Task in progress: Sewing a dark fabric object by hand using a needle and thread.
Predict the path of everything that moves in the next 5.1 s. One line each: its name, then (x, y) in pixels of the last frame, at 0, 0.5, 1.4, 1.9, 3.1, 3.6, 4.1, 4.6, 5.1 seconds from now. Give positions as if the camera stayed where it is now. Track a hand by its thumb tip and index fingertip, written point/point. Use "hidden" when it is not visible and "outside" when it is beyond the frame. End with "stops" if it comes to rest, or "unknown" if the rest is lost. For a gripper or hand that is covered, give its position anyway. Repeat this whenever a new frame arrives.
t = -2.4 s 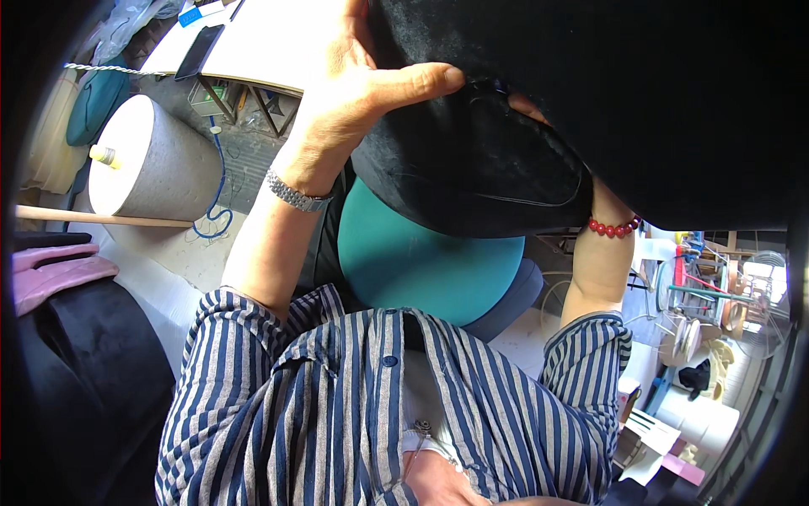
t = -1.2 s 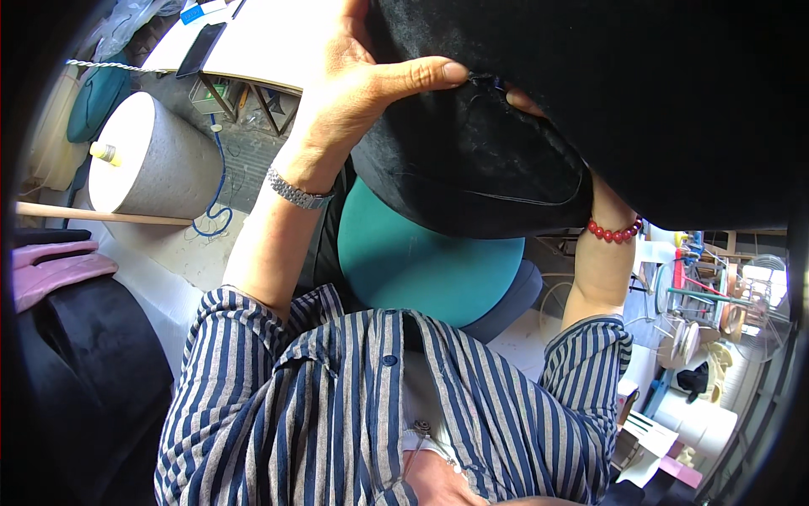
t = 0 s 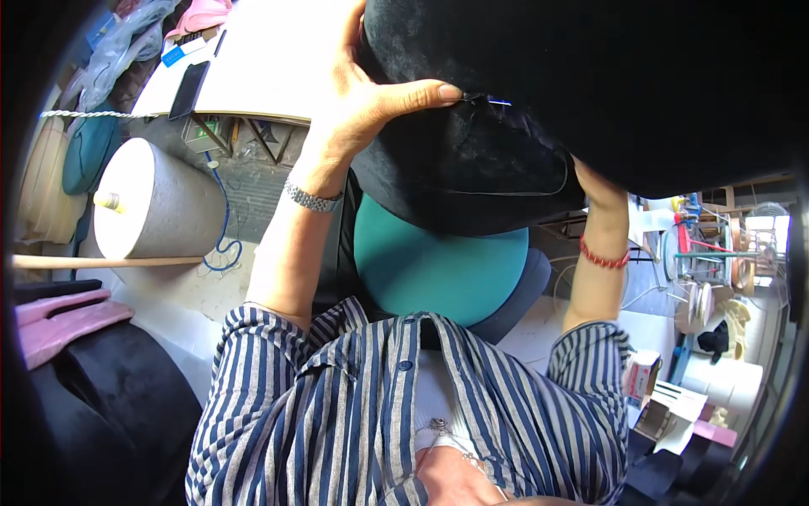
large black velvet fabric cover: (544, 101) (561, 99) (560, 106) (574, 124) (542, 135) (547, 130) stops
sewing needle with black thread: (496, 102) (507, 103) (314, 209) (430, 311) (528, 230) (536, 180) (555, 222) (545, 169) (512, 135)
left hand: (470, 83)/outside (474, 95)/(410, 0) (484, 98)/(392, 10) (492, 125)/(486, 113) (457, 126)/(450, 122) (467, 119)/(453, 115) (471, 129)/(451, 123) (458, 124)/(435, 122) (466, 124)/(444, 122)
right hand: (567, 132)/(576, 110) (482, 125)/(487, 106) (327, 224)/(338, 197) (469, 361)/(466, 318) (530, 238)/(540, 223) (550, 186)/(546, 187) (563, 227)/(553, 225) (547, 182)/(563, 167) (515, 149)/(530, 155)

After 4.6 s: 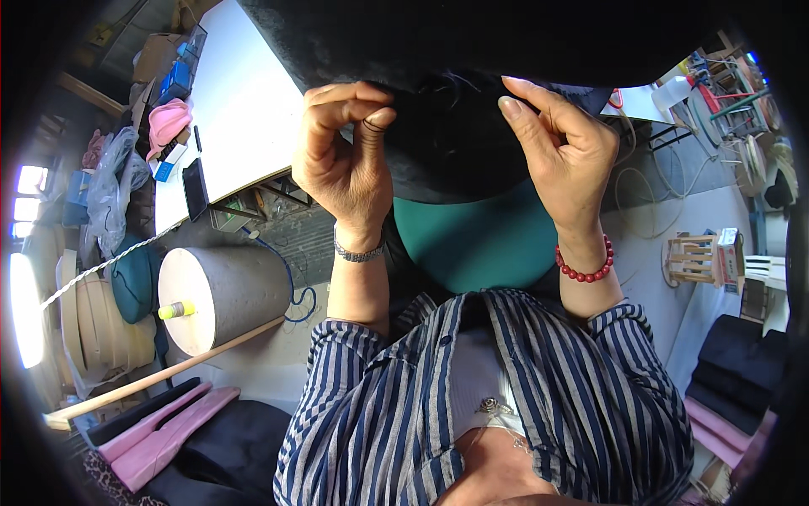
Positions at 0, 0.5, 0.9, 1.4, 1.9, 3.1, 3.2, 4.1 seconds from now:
large black velvet fabric cover: (480, 63) (480, 63) (480, 63) (480, 63) (480, 63) (488, 35) (482, 31) outside
sewing needle with black thread: (508, 94) (458, 82) (482, 90) (502, 98) (525, 115) (490, 49) (488, 45) (408, 3)
left hand: (398, 103)/(376, 114) (405, 99)/(384, 109) (403, 98)/(382, 108) (238, 165)/(267, 161) (239, 232)/(238, 227) (395, 48)/outside (376, 54)/(301, 1) (343, 37)/(288, 15)
right hand: (504, 104)/(509, 83) (454, 95)/(468, 92) (485, 91)/(492, 98) (475, 100)/(478, 88) (534, 113)/(518, 108) unknown

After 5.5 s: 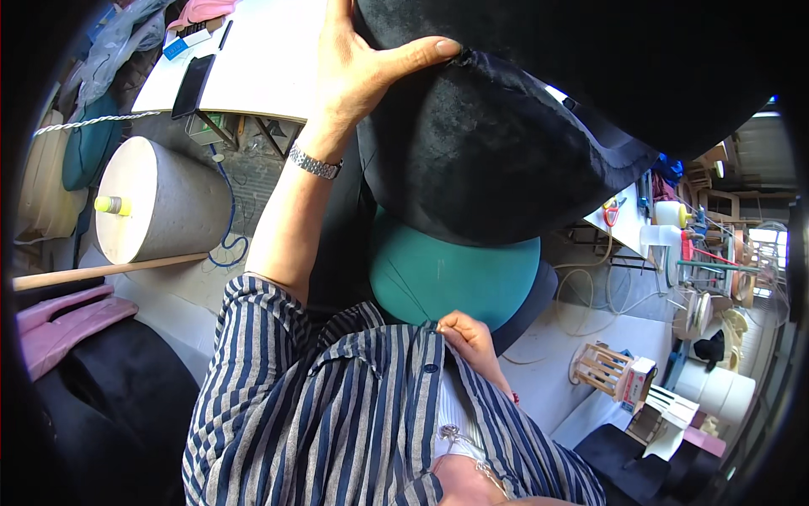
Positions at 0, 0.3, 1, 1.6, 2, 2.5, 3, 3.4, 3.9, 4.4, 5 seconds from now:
sewing needle with black thread: (439, 328) (492, 321) (504, 289) (511, 185) (499, 138) (503, 142) (516, 127) (516, 136) (518, 136) (502, 147) (501, 150)
left hand: (460, 47)/outside (466, 50)/outside (487, 68)/outside (474, 54)/outside (484, 63)/outside (462, 60)/outside (457, 67)/outside (464, 116)/(430, 90) (433, 115)/(447, 123) (419, 96)/(438, 88) (404, 95)/(427, 90)
right hand: (440, 328)/(438, 330) (488, 320)/(483, 321) (507, 290)/(502, 287) (526, 173)/(528, 123) (524, 133)/(495, 87) (516, 138)/(491, 100) (506, 124)/(508, 91) (496, 132)/(503, 83) (498, 134)/(505, 87) (487, 147)/(477, 81) (487, 148)/(480, 81)

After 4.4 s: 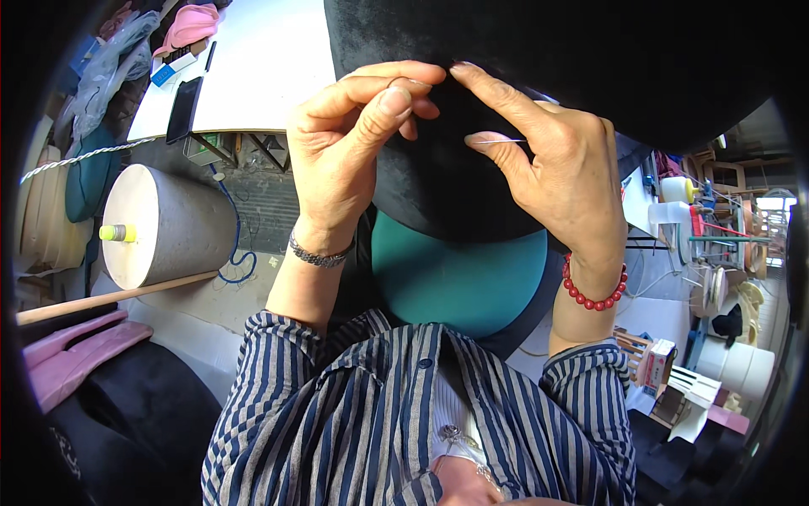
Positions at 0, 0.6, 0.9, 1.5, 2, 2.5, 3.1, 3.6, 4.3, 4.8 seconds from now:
large black velvet fabric cover: (521, 73) (517, 74) (515, 74) (516, 78) (523, 83) (527, 78) (539, 84) (547, 101) (539, 95) (539, 90)
sewing needle with black thread: (498, 142) (498, 144) (498, 149) (503, 155) (521, 149) (535, 135) (545, 114) (558, 120) (516, 103) (510, 97)
left hand: (402, 99)/(422, 87) (388, 99)/(412, 90) (364, 87)/(398, 83) (347, 73)/(377, 70) (403, 182)/(408, 173) (413, 95)/(332, 17) (494, 68)/outside (478, 75)/outside (488, 63)/outside (487, 62)/outside
right hand: (483, 143)/(465, 75) (482, 144)/(468, 75) (489, 143)/(455, 87) (495, 146)/(460, 91) (500, 140)/(477, 85) (519, 127)/(504, 88) (533, 120)/(539, 93) (569, 129)/(567, 128) (533, 118)/(539, 125) (517, 127)/(524, 138)

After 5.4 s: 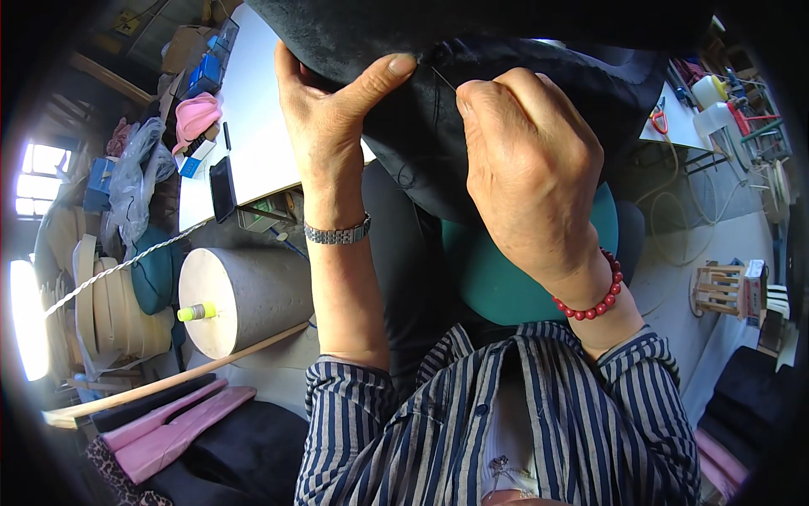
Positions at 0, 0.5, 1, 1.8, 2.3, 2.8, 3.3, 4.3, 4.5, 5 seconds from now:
left hand: (412, 68)/(323, 17) (412, 76)/(324, 15) (415, 77)/(326, 16) (409, 76)/(317, 15) (411, 74)/(324, 16) (415, 67)/(333, 12) (418, 69)/(337, 15) (418, 79)/(332, 18) (421, 81)/(338, 18) (418, 80)/(340, 20)
right hand: (468, 110)/(479, 118) (470, 100)/(473, 97) (477, 118)/(476, 118) (465, 111)/(471, 120) (466, 120)/(462, 113) (450, 106)/(459, 101) (454, 105)/(457, 101) (454, 116)/(459, 116) stops

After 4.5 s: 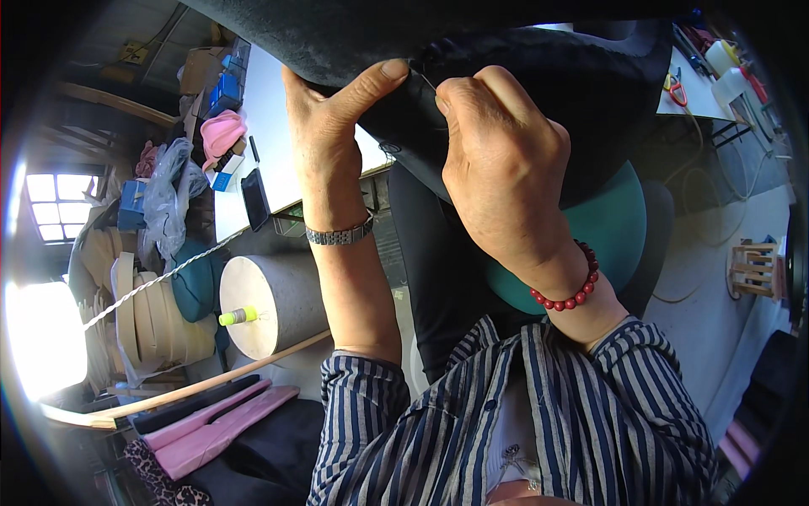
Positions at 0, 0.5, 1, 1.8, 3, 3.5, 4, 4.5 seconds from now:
sewing needle with black thread: (426, 81) (426, 80) (428, 82) (427, 83) (418, 82) (419, 78) (421, 79) (411, 69)
right hand: (447, 102)/(449, 101) (450, 101)/(448, 98) (454, 99)/(453, 99) (451, 104)/(448, 100) (442, 103)/(443, 101) (444, 84)/(452, 93) (434, 74)/(444, 80) (424, 75)/(425, 76)

